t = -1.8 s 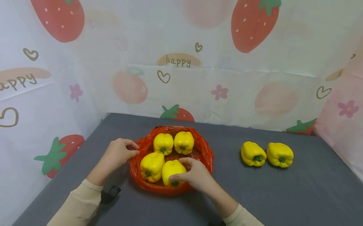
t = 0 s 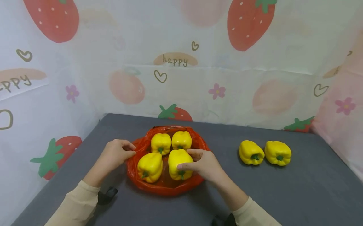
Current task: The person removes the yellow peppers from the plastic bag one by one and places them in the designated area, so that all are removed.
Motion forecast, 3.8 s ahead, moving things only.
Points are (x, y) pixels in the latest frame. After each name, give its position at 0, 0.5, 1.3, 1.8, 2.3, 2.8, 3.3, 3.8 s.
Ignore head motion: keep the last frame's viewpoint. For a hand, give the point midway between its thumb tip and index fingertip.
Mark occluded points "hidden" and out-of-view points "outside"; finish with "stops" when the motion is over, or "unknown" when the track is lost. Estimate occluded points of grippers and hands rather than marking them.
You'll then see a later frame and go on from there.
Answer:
yellow bell pepper: (180, 164) (185, 162) (198, 158) (209, 156) (223, 156) (237, 155) (251, 154) (265, 151)
right hand: (179, 154) (185, 151) (197, 147) (207, 146) (221, 146) (234, 145) (247, 144) (260, 141)

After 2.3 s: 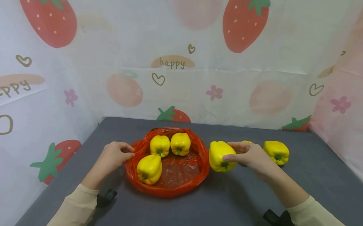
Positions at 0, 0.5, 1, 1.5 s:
yellow bell pepper: (222, 156) (235, 155) (249, 154) (263, 150)
right hand: (220, 146) (233, 145) (245, 144) (258, 141)

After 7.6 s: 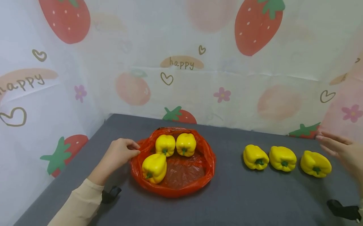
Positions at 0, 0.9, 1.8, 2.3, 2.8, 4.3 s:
right hand: (305, 134) (248, 141) (205, 149) (186, 155) (174, 157) (157, 162)

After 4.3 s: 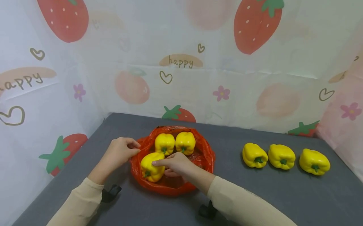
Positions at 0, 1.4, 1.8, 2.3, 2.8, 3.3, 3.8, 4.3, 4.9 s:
yellow bell pepper: (152, 167) (169, 164) (178, 166) (189, 166) (201, 168) (211, 171) (222, 174) (235, 177) (250, 182)
right hand: (156, 161) (174, 156) (185, 156) (196, 157) (206, 158) (215, 162) (227, 165) (240, 167) (253, 172)

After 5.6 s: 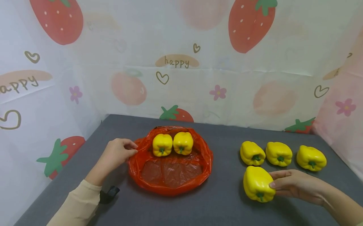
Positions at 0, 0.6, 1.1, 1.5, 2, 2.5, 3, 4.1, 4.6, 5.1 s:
right hand: (260, 174) (263, 175) (263, 174) (263, 165) (244, 152) (212, 145) (194, 141) (181, 135) (183, 136) (184, 137)

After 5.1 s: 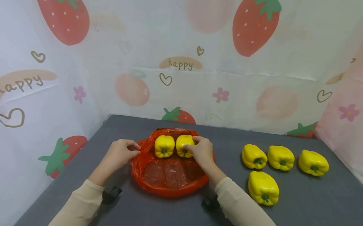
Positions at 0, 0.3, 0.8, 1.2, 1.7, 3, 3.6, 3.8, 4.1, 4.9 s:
yellow bell pepper: (185, 146) (185, 146) (187, 145) (194, 144) (210, 147) (260, 161) (282, 168) (289, 173) (293, 177) (298, 187)
right hand: (186, 138) (186, 139) (188, 139) (196, 138) (212, 141) (261, 155) (282, 160) (289, 163) (294, 166) (297, 177)

